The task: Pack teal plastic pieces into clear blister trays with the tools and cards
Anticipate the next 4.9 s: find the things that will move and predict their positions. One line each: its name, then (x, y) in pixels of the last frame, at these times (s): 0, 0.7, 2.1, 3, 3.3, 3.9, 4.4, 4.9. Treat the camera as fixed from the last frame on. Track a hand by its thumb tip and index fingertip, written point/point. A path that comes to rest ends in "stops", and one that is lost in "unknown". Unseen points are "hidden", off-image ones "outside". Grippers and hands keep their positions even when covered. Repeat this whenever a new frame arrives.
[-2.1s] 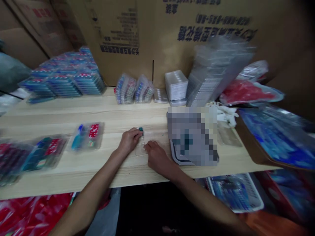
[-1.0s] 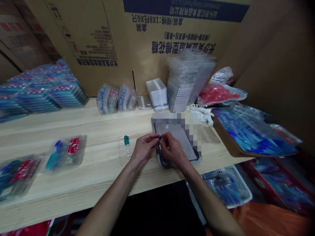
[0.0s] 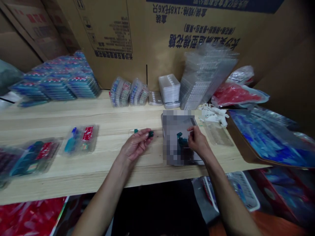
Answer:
teal plastic piece: (151, 134) (137, 140) stops
teal plastic piece: hidden hidden (159, 141) (136, 140) (136, 143) stops
left hand: (148, 136)/(148, 130) (137, 141)/(140, 140) (160, 144)/(158, 138) (134, 143)/(139, 142) (134, 148)/(137, 145) (146, 142)/(146, 136) (158, 143)/(157, 138) (158, 147)/(158, 143)
right hand: (189, 136)/(187, 131) (182, 143)/(177, 138) (159, 142)/(160, 141) (146, 164)/(140, 161) (148, 163)/(142, 161) (179, 135)/(178, 133) (162, 143)/(159, 138) (160, 146)/(157, 144)

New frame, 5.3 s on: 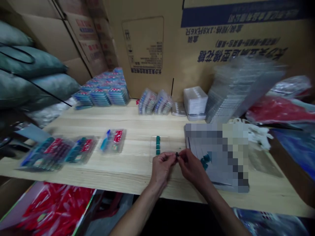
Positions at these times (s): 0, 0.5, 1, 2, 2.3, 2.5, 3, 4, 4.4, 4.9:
clear blister tray: (160, 147) (160, 147) (160, 147) (160, 147) (160, 147) (160, 147) (160, 147) (160, 147) (153, 150) (150, 150)
teal plastic piece: (158, 142) (158, 142) (158, 142) (158, 142) (158, 142) (158, 142) (158, 142) (158, 142) (150, 145) (147, 144)
teal plastic piece: (158, 147) (158, 147) (158, 147) (158, 147) (158, 147) (158, 147) (158, 147) (158, 147) (151, 149) (149, 149)
teal plastic piece: (158, 152) (158, 152) (158, 152) (158, 152) (158, 152) (158, 152) (158, 152) (158, 152) (152, 155) (149, 154)
teal plastic piece: (177, 155) (175, 156) (176, 157) (170, 159) (170, 158) (170, 159) (168, 166) (159, 158) (154, 160) (153, 159)
left hand: (177, 155)/(177, 155) (176, 159)/(177, 159) (173, 157)/(175, 158) (168, 159)/(169, 162) (170, 159)/(171, 162) (171, 160)/(171, 163) (168, 164)/(165, 162) (158, 161)/(161, 159) (147, 161)/(146, 153) (142, 158)/(142, 150)
right hand: (179, 158)/(180, 157) (177, 159)/(177, 158) (178, 159)/(176, 157) (175, 159)/(175, 156) (174, 160)/(171, 162) (173, 160)/(172, 160) (171, 164)/(170, 167) (175, 168)/(166, 163) (165, 154)/(164, 153) (162, 147)/(160, 144)

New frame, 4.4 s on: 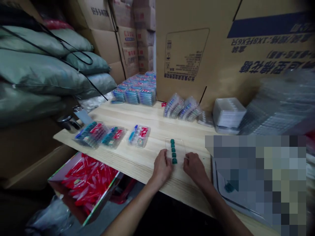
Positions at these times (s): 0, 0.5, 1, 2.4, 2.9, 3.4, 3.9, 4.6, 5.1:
clear blister tray: (175, 151) (171, 150) (176, 151) (202, 150) stops
teal plastic piece: (173, 146) (169, 145) (174, 145) (201, 146) stops
teal plastic piece: (173, 150) (170, 149) (173, 150) (180, 153) stops
teal plastic piece: (174, 155) (170, 154) (173, 155) (180, 158) stops
teal plastic piece: (175, 161) (172, 160) (173, 161) (204, 161) stops
blister tray with blue pen and red dice: (140, 135) (140, 135) (140, 135) (140, 135) (140, 135) (138, 137) (168, 151) (175, 149) (175, 149)
small greenish card: hidden hidden hidden (138, 134) (151, 146) (157, 154) (183, 149) (189, 151) (186, 155)
small greenish card: hidden hidden hidden hidden hidden hidden (172, 161) (172, 153) (173, 148)
left hand: (168, 160)/(168, 152) (164, 156)/(164, 149) (147, 144)/(151, 143) (139, 137)/(139, 136) (138, 139)/(137, 138) (128, 137)/(128, 137) (157, 154)/(159, 148) (171, 159)/(170, 161) (175, 150)/(173, 146)
right hand: (187, 159)/(186, 157) (184, 151)/(182, 147) (181, 150)/(179, 148) (193, 151)/(194, 145) (153, 148)/(153, 149) (161, 154)/(160, 155) (187, 150)/(187, 151) (191, 151)/(191, 153) (187, 155)/(188, 157)

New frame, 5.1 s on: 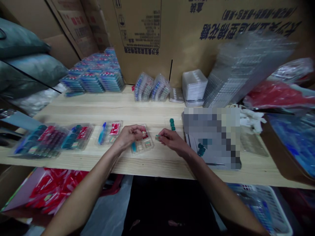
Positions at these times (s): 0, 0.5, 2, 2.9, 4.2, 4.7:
clear blister tray: (174, 128) (174, 128) (174, 128) (173, 128) (155, 150) (139, 134)
teal plastic piece: (172, 125) (172, 125) (172, 125) (171, 124) hidden (135, 130)
teal plastic piece: (173, 128) (173, 128) (173, 128) (171, 128) hidden (133, 134)
teal plastic piece: (154, 141) (154, 141) (154, 141) hidden hidden (137, 138)
teal plastic piece: (175, 138) (175, 138) (175, 138) hidden hidden (137, 143)
blister tray with blue pen and red dice: (141, 140) (141, 140) (141, 140) (136, 134) (133, 138) (137, 135)
small greenish card: (157, 138) (150, 137) (148, 140) (143, 140) (141, 143) hidden
small greenish card: (144, 134) (149, 137) (147, 140) (143, 140) (141, 143) hidden
left hand: (146, 136)/(144, 132) (151, 138)/(151, 135) (139, 144)/(147, 141) (135, 146)/(145, 140) (141, 157)/(144, 151) (130, 136)/(129, 130)
right hand: (159, 138)/(160, 139) (152, 138)/(153, 139) (155, 148)/(147, 145) (163, 139)/(168, 126) (169, 136)/(161, 130) (143, 126)/(141, 122)

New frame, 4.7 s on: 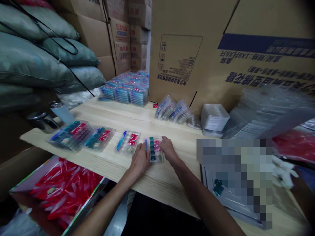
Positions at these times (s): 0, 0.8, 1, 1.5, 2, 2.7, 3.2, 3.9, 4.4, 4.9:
clear blister tray: (155, 149) (162, 151) (158, 148) (100, 134) (101, 131) stops
blister tray with blue pen and red dice: (154, 150) (162, 153) (158, 150) (100, 135) (101, 132) stops
blister tray with blue pen and red dice: (128, 142) (128, 142) (128, 142) (128, 142) (129, 139) (151, 142) (168, 143) (168, 142) (181, 138) (192, 146)
blister tray with blue pen and red dice: hidden hidden hidden hidden hidden (150, 144) (166, 145) (166, 144) (168, 144) (161, 139)
small greenish card: hidden hidden hidden hidden hidden (152, 150) (170, 150) (169, 150) (184, 146) (194, 155)
left hand: (148, 149)/(147, 142) (170, 165)/(158, 148) (163, 160)/(153, 144) (104, 140)/(96, 134) (133, 143)/(130, 135) (144, 138)/(145, 134) (159, 137)/(158, 132) (160, 134)/(160, 129) (165, 136)/(165, 130) (157, 149)/(162, 149)
right hand: (160, 143)/(159, 137) (176, 157)/(174, 152) (177, 157)/(176, 152) (177, 158)/(174, 154) (177, 155)/(172, 153) (176, 155)/(173, 150) (182, 155)/(177, 146) (174, 146)/(172, 146) (185, 141)/(188, 145) (198, 148)/(197, 152)

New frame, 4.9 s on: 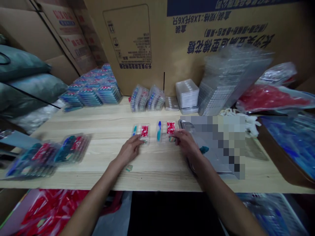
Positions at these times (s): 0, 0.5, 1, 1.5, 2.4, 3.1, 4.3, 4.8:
blister tray with blue pen and red dice: (167, 131) (161, 159) (156, 158) stops
small greenish card: (129, 168) (129, 168) (129, 168) (129, 168) (128, 165) (142, 139) stops
small greenish card: hidden (164, 134) (161, 132) (159, 130) (144, 134) hidden (142, 137) (142, 137)
small greenish card: (171, 139) (172, 164) (168, 163) (168, 163) (168, 163) (168, 163) (165, 155) (155, 149)
left hand: (137, 145)/(144, 143) (141, 142)/(142, 144) (142, 142)/(142, 143) (143, 142)/(144, 142) (129, 172)/(130, 169) (141, 139)/(143, 139) (160, 162)/(162, 163) (157, 150)/(155, 146)
right hand: (173, 131)/(174, 135) (168, 155)/(167, 153) (166, 137)/(163, 132) (160, 134)/(158, 133) (150, 138)/(146, 138) (162, 138)/(152, 135) (172, 157)/(165, 156) (172, 161)/(163, 158)

